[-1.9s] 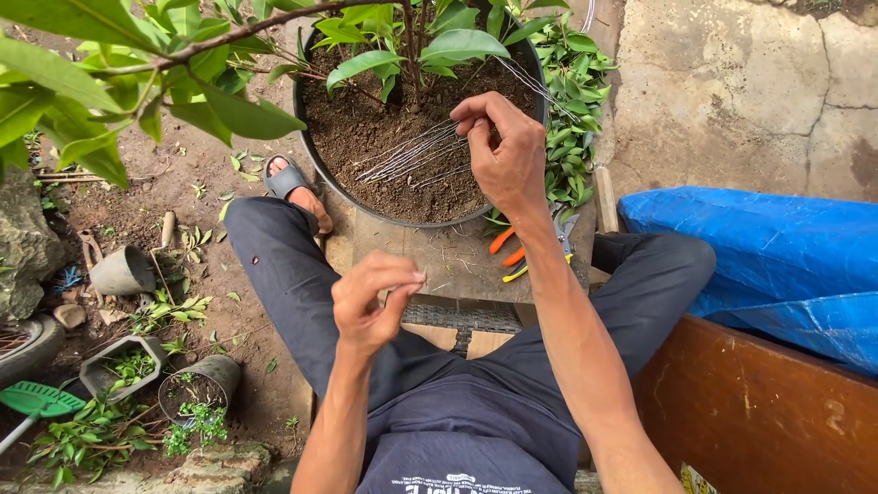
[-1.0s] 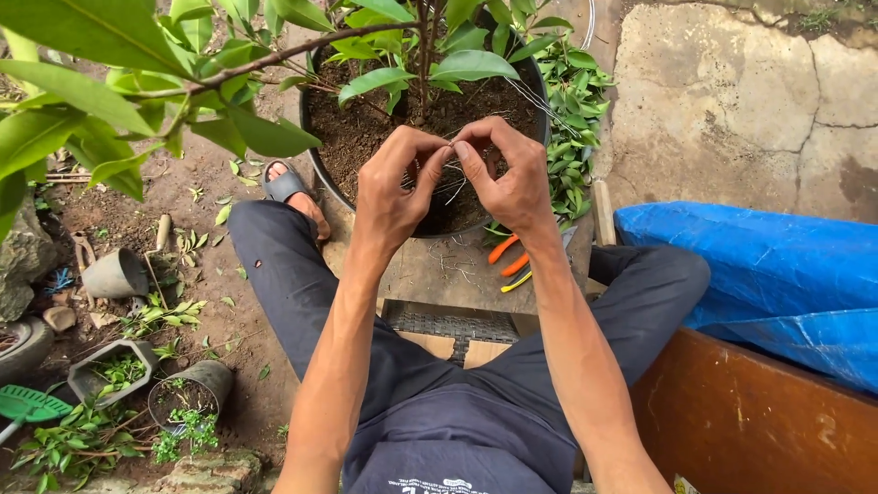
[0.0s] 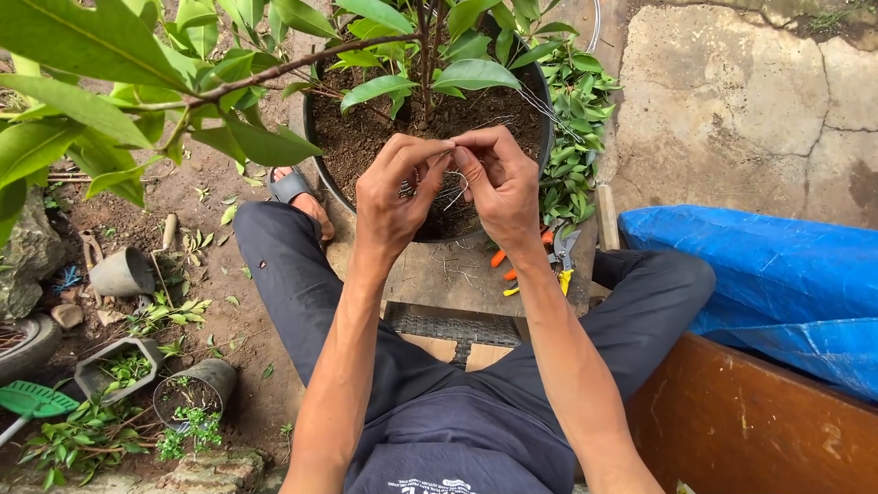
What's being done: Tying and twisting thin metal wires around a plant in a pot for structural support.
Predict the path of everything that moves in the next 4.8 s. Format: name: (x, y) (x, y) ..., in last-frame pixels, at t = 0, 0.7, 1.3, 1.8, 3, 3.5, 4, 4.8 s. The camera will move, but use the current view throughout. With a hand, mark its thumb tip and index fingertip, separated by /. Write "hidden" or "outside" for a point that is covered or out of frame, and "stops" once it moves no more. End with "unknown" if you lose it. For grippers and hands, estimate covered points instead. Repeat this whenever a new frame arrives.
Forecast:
left hand: (448, 160)/(452, 144) (465, 177)/(473, 138) (447, 164)/(446, 153) (445, 165)/(443, 162) (448, 159)/(446, 155) (436, 154)/(432, 152) stops
right hand: (460, 150)/(456, 142) (473, 145)/(469, 139) (458, 156)/(452, 148) (453, 158)/(445, 152) (460, 155)/(454, 147) (448, 156)/(442, 154) (459, 144)/(453, 136) (452, 151)/(450, 151)

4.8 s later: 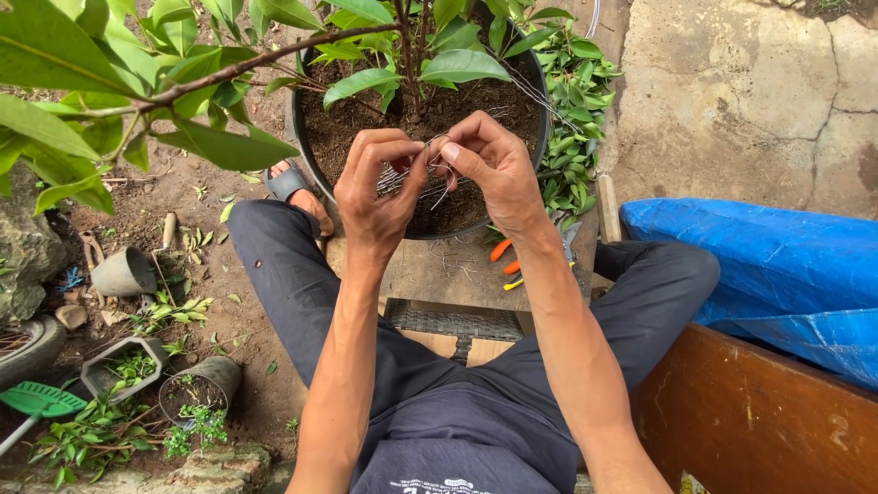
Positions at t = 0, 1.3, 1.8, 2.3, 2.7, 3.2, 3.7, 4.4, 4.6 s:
left hand: (431, 146)/(421, 150) (445, 161)/(441, 145) (433, 166)/(436, 156) (427, 163)/(428, 164) (426, 157)/(430, 153) (420, 153)/(425, 161) (419, 148)/(427, 162) (440, 152)/(438, 149) (440, 152)/(438, 153)
right hand: (444, 146)/(442, 145) (438, 162)/(442, 162) (429, 175)/(436, 174) (428, 175)/(431, 170) (438, 163)/(437, 158) (431, 168)/(435, 165) (431, 168)/(435, 166) (443, 157)/(441, 155) (444, 158)/(442, 156)

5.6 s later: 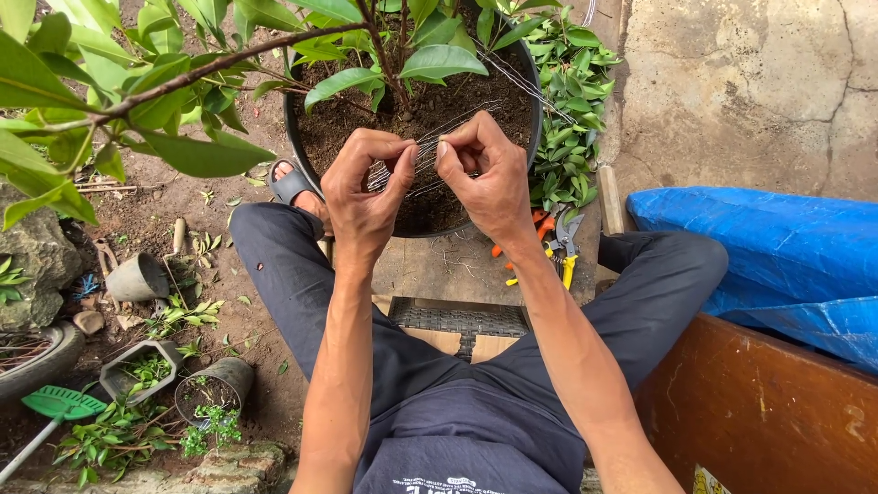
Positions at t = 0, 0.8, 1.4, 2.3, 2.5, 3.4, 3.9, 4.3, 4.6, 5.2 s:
short thin silver wire: (427, 141) (406, 144) (399, 153) (398, 144) (414, 142) (410, 149) (420, 150) (423, 156) (414, 156) (410, 150)
left hand: (416, 147)/(414, 148) (385, 138)/(388, 137) (389, 141)/(388, 137) (383, 142)/(382, 140) (408, 147)/(406, 143) (404, 151)/(403, 152) (428, 159)/(421, 136) (423, 152)/(425, 143) (402, 143)/(411, 152) (393, 137)/(404, 146)
right hand: (444, 146)/(444, 146) (421, 156)/(420, 139) (412, 170)/(406, 154) (421, 156)/(406, 144) (435, 146)/(414, 135) (430, 156)/(409, 143) (429, 151)/(411, 149) (419, 163)/(405, 157) (419, 170)/(403, 169) (418, 160)/(402, 148)

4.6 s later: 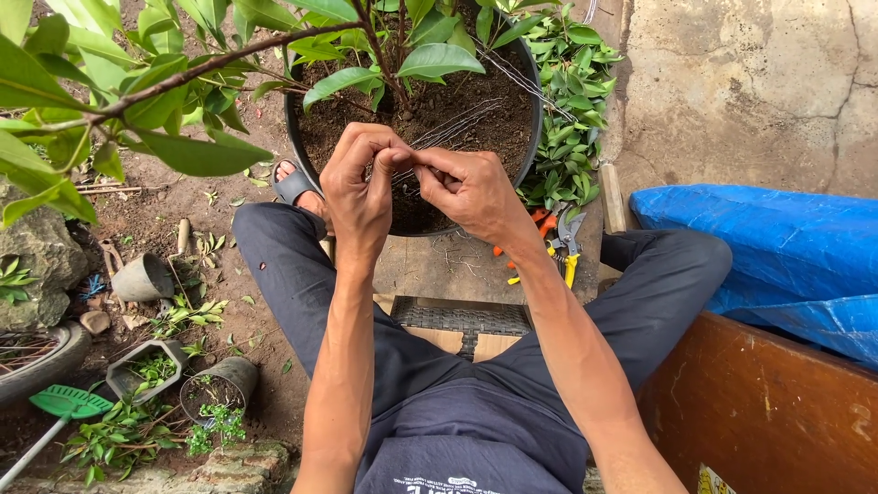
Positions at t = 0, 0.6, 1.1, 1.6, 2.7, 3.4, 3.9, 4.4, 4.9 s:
short thin silver wire: (413, 155) (409, 149) (412, 142) (408, 136) (408, 139) (406, 144) (412, 137) stops
left hand: (401, 142)/(409, 151) (392, 136)/(402, 144) (401, 134)/(403, 142) (408, 135)/(404, 137) (398, 134)/(402, 135) (392, 135)/(396, 134) (398, 134)/(400, 133) (403, 137)/(399, 137) (410, 139)/(407, 142)
right hand: (418, 169)/(402, 168) (417, 158)/(401, 147) (418, 149)/(403, 141) (416, 151)/(403, 136) (419, 152)/(409, 140) (417, 149)/(411, 142) (422, 146)/(416, 137) (421, 149)/(415, 142) (428, 138)/(422, 144)

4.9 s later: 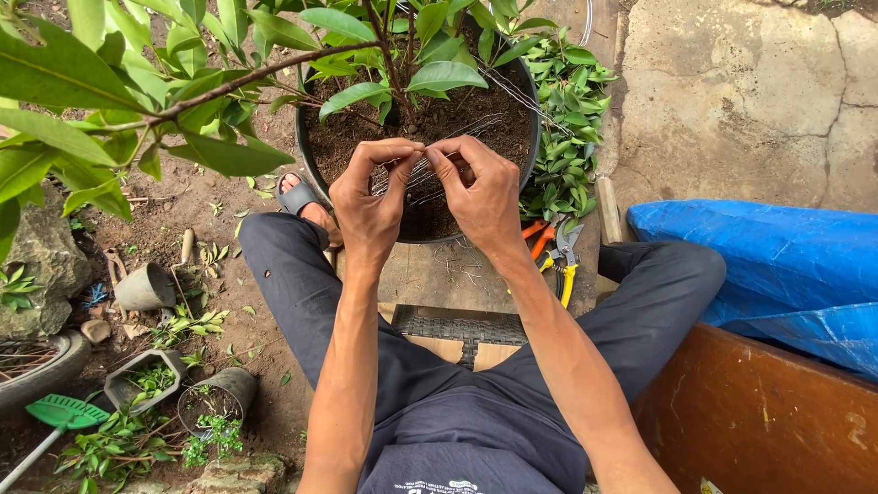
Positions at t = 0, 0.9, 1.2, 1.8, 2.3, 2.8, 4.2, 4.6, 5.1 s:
short thin silver wire: (423, 150) (412, 151) (407, 151) (403, 155) (404, 159) (405, 165) (412, 157) stops
left hand: (417, 149)/(414, 152) (408, 155)/(396, 158) (399, 150)/(388, 153) (400, 153)/(383, 152) (407, 155)/(407, 153) (405, 157)/(402, 155) (413, 159)/(408, 152) (428, 163)/(424, 156) (427, 160)/(421, 159)
right hand: (433, 149)/(427, 155) (435, 148)/(423, 158) (429, 149)/(420, 155) (432, 153)/(419, 158) (427, 158)/(417, 165) (423, 165)/(415, 174) (441, 150)/(429, 154) (438, 152)/(430, 157) (434, 155)/(428, 159)

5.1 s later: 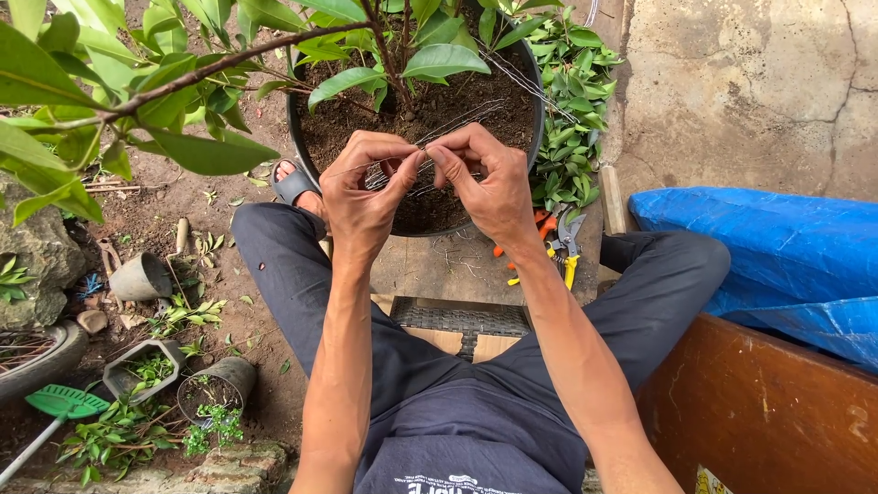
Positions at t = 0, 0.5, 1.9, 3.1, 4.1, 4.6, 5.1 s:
short thin silver wire: (413, 150) (415, 147) (396, 142) (397, 140) (390, 141) (395, 143) (400, 156)
left hand: (425, 151)/(418, 149) (418, 148)/(421, 146) (411, 146)/(421, 165) (405, 140)/(404, 144) (406, 142)/(416, 161) (409, 149)/(415, 144) (410, 157)/(419, 143)
right hand: (432, 146)/(426, 150) (441, 145)/(430, 149) (430, 154)/(423, 156) (423, 152)/(421, 155) (427, 155)/(423, 158) (432, 152)/(426, 154) (434, 165)/(428, 164)

